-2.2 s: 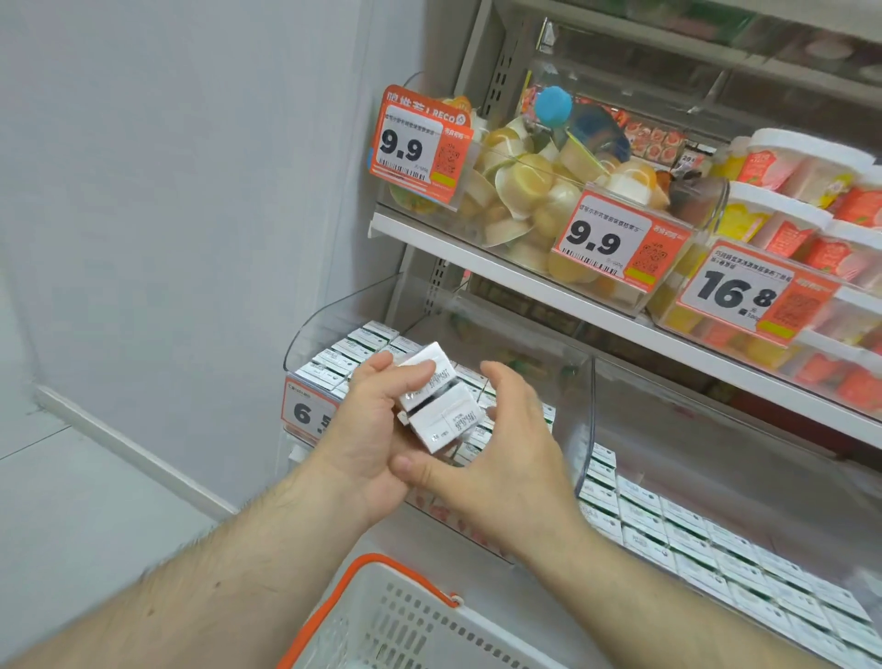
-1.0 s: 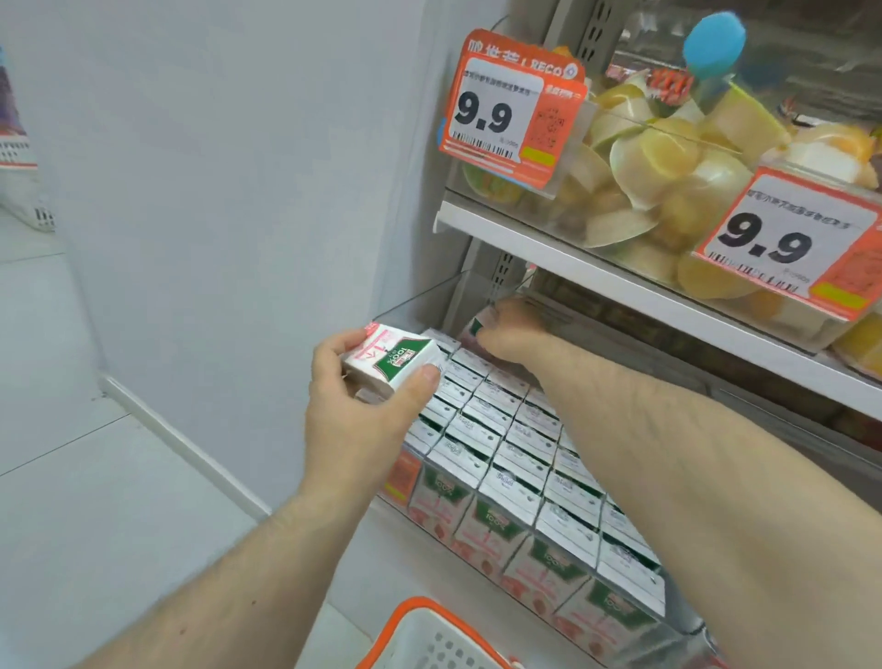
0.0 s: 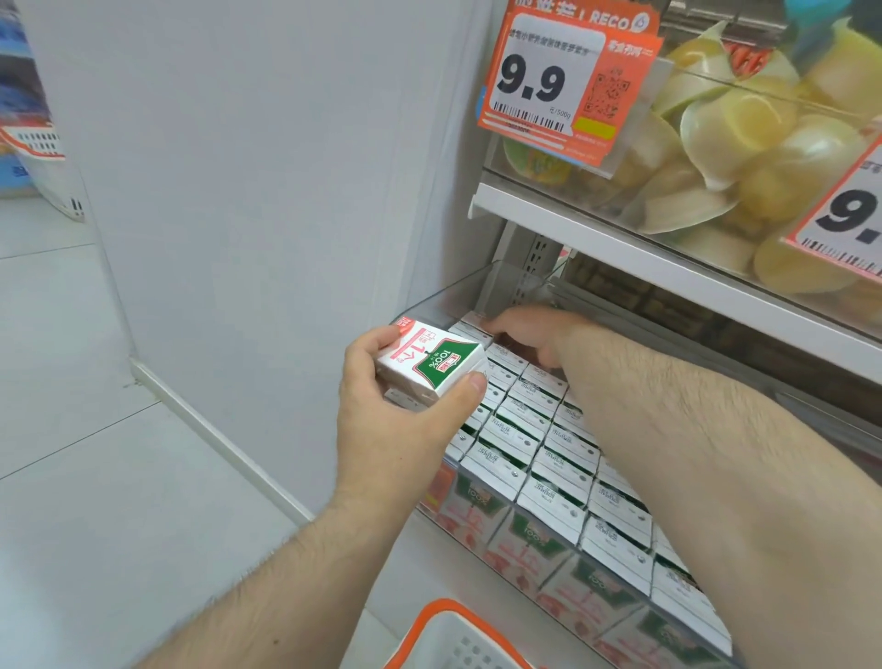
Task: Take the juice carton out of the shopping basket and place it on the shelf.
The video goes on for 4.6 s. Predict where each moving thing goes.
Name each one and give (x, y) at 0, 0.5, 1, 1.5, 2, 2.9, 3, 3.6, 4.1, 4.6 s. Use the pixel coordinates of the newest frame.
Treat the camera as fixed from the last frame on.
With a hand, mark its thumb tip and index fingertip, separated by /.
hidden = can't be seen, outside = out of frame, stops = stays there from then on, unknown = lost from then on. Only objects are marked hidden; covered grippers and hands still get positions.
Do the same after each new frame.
white and green juice carton: (429, 361) (452, 364) (469, 335) (492, 375) (572, 322) (518, 344) stops
left hand: (482, 382)/(414, 330) (523, 405)/(432, 319) (530, 373)/(437, 311) (614, 453)/(466, 339) (490, 418)/(422, 337) (460, 412)/(431, 365) stops
right hand: (475, 325)/(478, 350) (523, 282)/(520, 323) (552, 433)/(526, 312) (504, 324)/(471, 353) (578, 344)/(576, 316) (496, 334)/(495, 352) (493, 335)/(494, 352) (490, 338)/(487, 358) (507, 296)/(502, 339) (487, 277)/(481, 343)

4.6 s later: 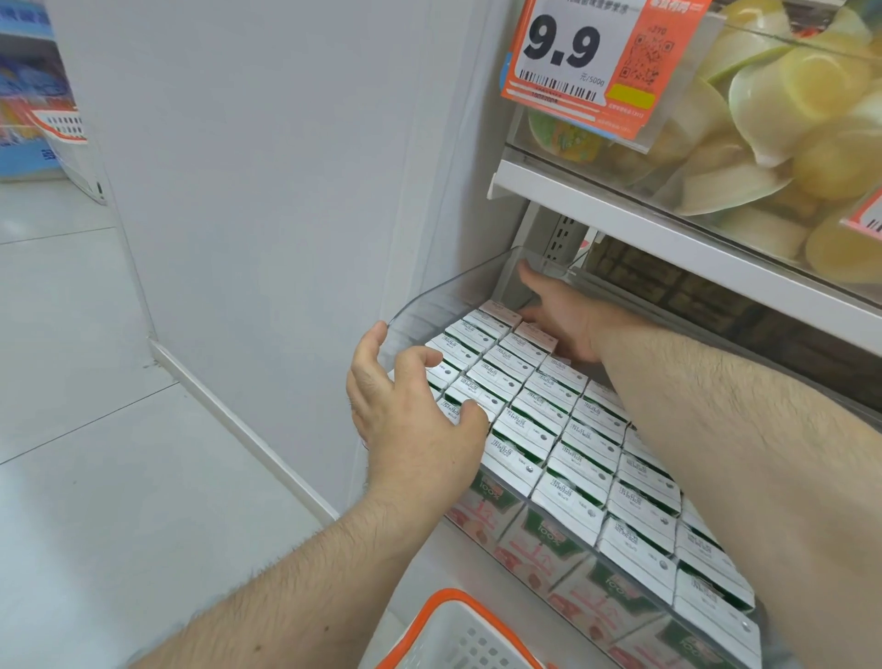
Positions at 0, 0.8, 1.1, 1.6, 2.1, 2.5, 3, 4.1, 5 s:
clear bin of pink-and-green juice cartons: (565, 452) (565, 452) (565, 452) (565, 452) (565, 452) (565, 452) (565, 452) (564, 451) (580, 424)
left hand: (471, 398)/(448, 356) (480, 390)/(439, 353) (565, 460)/(524, 384) (565, 460)/(525, 387) (608, 507)/(575, 431) (604, 504)/(565, 429) (596, 504)/(560, 427) (476, 420)/(414, 441) (479, 423)/(481, 417)
right hand: (505, 263)/(497, 332) (564, 293)/(553, 379) (592, 335)/(580, 406) (641, 359)/(656, 393) (699, 372)/(696, 397) (727, 388)/(736, 433) (719, 426)/(732, 462) (493, 493)/(538, 494) (531, 423)/(595, 445)

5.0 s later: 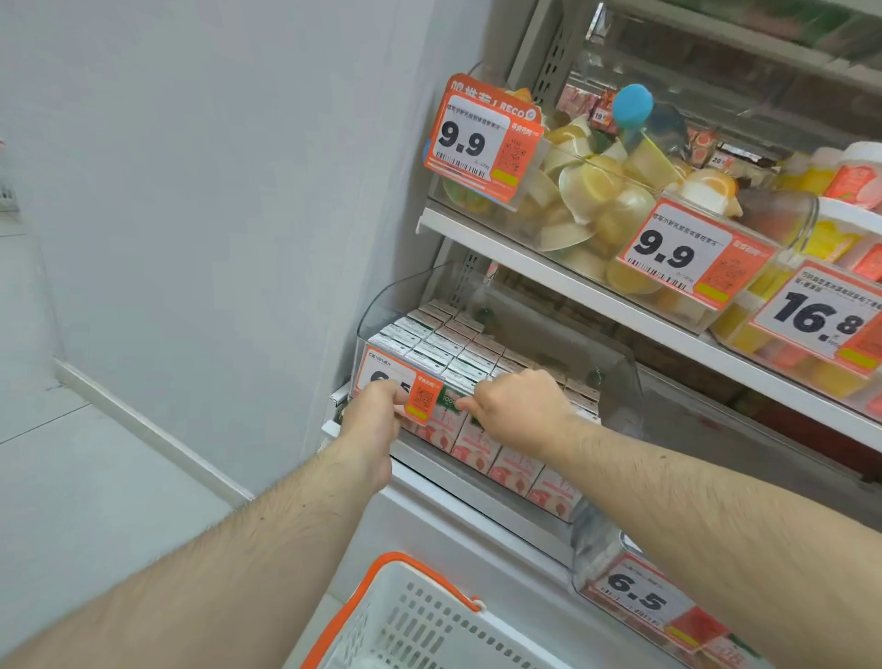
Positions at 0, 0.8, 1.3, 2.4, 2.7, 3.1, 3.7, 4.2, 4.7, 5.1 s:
clear bin of pink-and-green juice cartons: (485, 393) (490, 400) (480, 399) (438, 373) stops
left hand: (415, 394)/(415, 393) (416, 375)/(359, 383) (452, 383)/(414, 408) (660, 539)/(641, 497) (654, 539)/(640, 496) (653, 540)/(638, 489) (679, 590)/(670, 548) (680, 587)/(673, 572) (690, 590)/(689, 579) (685, 595)/(684, 577)
right hand: (451, 394)/(496, 408) (446, 417)/(486, 430) (496, 449)/(493, 418) (632, 414)/(616, 458) (656, 424)/(643, 498) (683, 454)/(669, 494) (765, 485)/(745, 546) (818, 520)/(806, 561) (868, 536)/(876, 571) outside

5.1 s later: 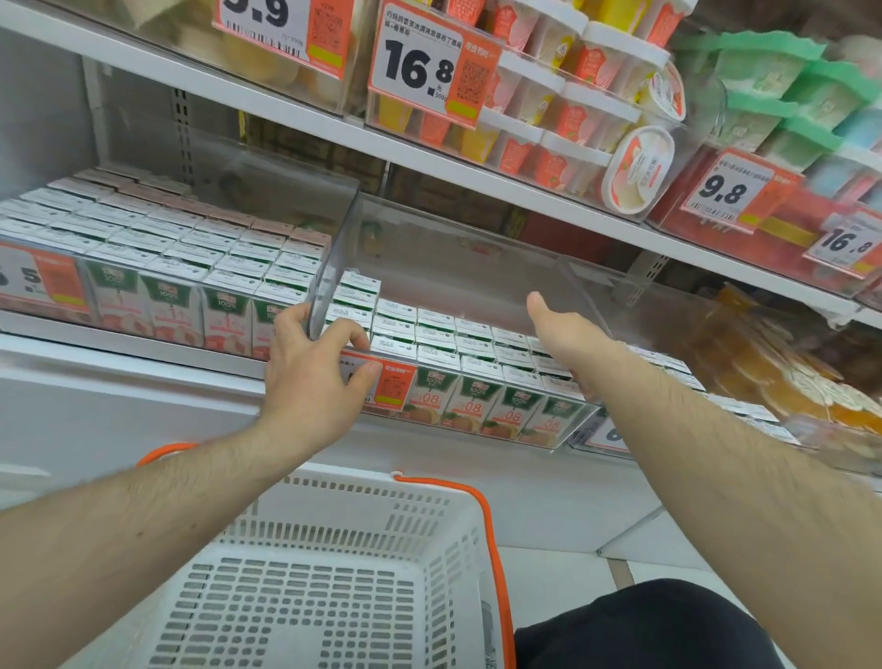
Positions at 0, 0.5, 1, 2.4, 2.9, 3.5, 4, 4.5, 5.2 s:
clear bin of orange-and-green juice cartons: (452, 345) (454, 341) (455, 335) (455, 318) (448, 319) stops
left hand: (377, 364)/(367, 349) (354, 372)/(318, 323) (347, 365)/(320, 318) (342, 392)/(354, 358) (571, 384)/(576, 332) (614, 365)/(614, 319) (608, 368)/(610, 327) (609, 369)/(612, 328) (652, 372)/(635, 333)
right hand: (535, 291)/(554, 325) (442, 378)/(467, 377) (441, 366)/(464, 370) (456, 343)/(459, 343) (655, 329)/(634, 328) (574, 324)/(564, 331) (597, 313)/(595, 351) (625, 315)/(625, 353) (702, 334)/(697, 380)

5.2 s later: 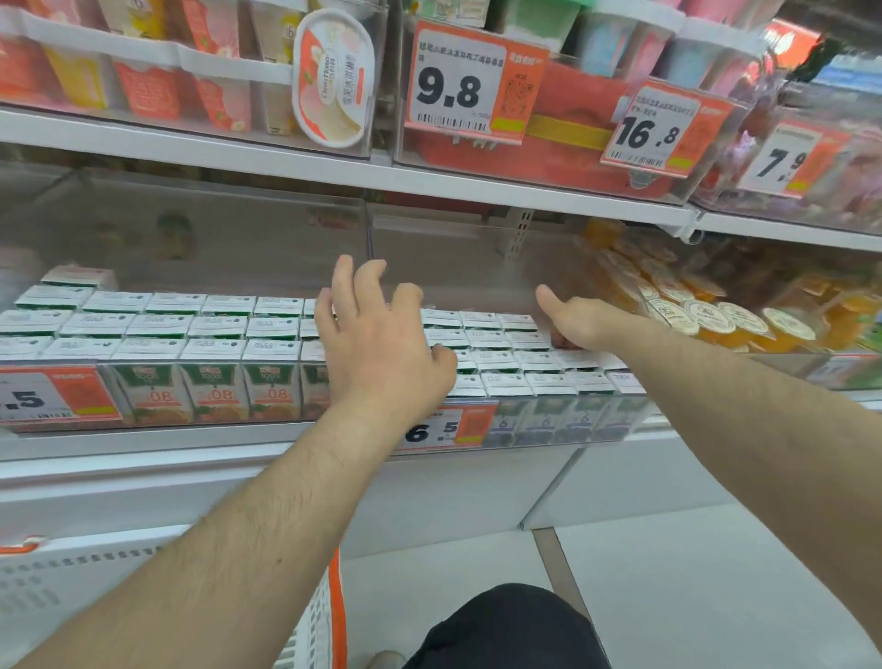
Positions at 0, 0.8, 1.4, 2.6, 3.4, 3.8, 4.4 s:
clear bin of purple-and-green juice cartons: (507, 359) (507, 359) (507, 359) (507, 359) (508, 359) (505, 361) (497, 322)
left hand: (441, 349)/(420, 303) (525, 401)/(495, 352) (526, 398)/(494, 351) (523, 399)/(493, 353) (482, 392)/(468, 331) (445, 432)/(412, 332) (407, 365)/(410, 339)
right hand: (536, 282)/(555, 334) (559, 301)/(590, 325) (523, 297)/(553, 360) (529, 284)/(571, 311) (524, 384)/(534, 369) (519, 401)/(520, 397) (505, 344)/(506, 344)

